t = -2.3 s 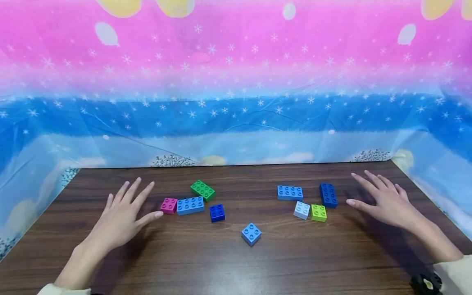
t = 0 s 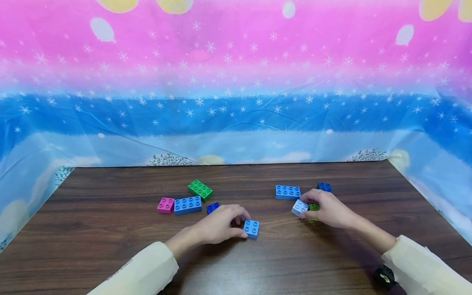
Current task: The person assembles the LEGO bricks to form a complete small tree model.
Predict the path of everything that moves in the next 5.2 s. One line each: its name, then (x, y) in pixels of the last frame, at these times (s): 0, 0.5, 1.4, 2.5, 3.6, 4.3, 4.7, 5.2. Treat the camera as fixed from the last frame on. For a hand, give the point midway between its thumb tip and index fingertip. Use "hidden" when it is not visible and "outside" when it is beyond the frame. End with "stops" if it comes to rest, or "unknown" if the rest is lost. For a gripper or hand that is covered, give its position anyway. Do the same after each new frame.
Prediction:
pale blue square brick: (299, 208) (299, 209) (260, 215) (252, 220) stops
right hand: (293, 205) (292, 206) (255, 211) (248, 217) (252, 218) (252, 218) (267, 207) (296, 201)

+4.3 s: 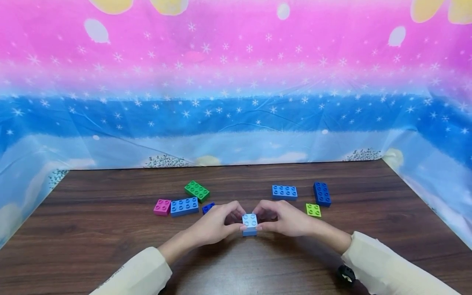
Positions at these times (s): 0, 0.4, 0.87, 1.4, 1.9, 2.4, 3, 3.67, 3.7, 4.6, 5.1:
lime green square brick: (313, 211) (313, 211) (313, 211) (312, 212) (312, 212) (312, 212) (302, 206) (271, 206) (269, 207) (253, 214) (251, 216)
right hand: (249, 218) (264, 207) (293, 201) (302, 206) (302, 207) (302, 209) (292, 203) (264, 204) (262, 204) (247, 212) (246, 213)

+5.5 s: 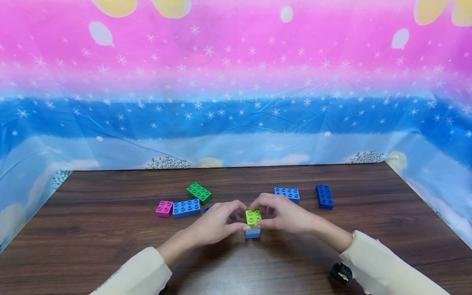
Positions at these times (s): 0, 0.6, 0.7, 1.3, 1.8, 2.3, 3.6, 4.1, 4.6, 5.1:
right hand: (247, 216) (251, 215) (252, 215) (253, 215) (253, 216) (254, 216) (291, 188) (278, 190) stops

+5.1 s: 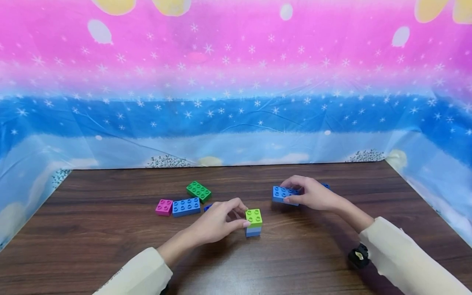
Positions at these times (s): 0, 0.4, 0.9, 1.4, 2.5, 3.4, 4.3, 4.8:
medium blue long brick: (285, 195) (277, 204) (268, 211) stops
right hand: (276, 192) (268, 201) (259, 207) (259, 209) stops

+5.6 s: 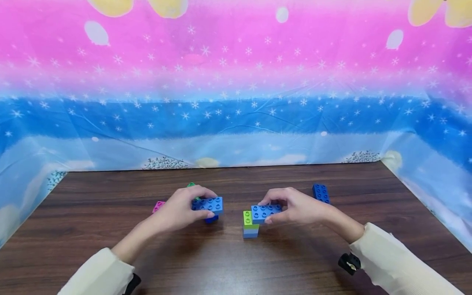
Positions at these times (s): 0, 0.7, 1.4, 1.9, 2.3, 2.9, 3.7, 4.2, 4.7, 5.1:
medium blue long brick: (207, 206) (236, 213) stops
left hand: (213, 203) (241, 210) stops
right hand: (257, 211) (257, 212) (257, 212) (257, 211) (257, 211) (257, 210) (289, 183) (311, 185) (310, 188) (308, 190)

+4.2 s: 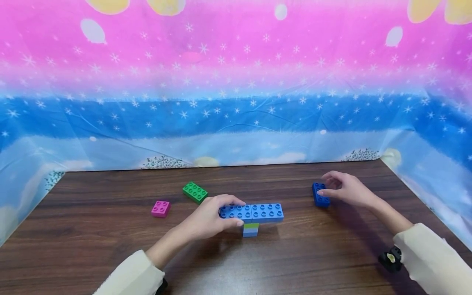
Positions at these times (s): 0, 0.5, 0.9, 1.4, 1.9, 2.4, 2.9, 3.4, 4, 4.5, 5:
dark blue long brick: (320, 194) (318, 193) (316, 192) (315, 194) (310, 188) (293, 186) (269, 201) (260, 204) (260, 205) stops
right hand: (311, 183) (309, 187) (308, 188) (308, 193) (302, 187) (286, 186) (264, 198) (255, 203) stops

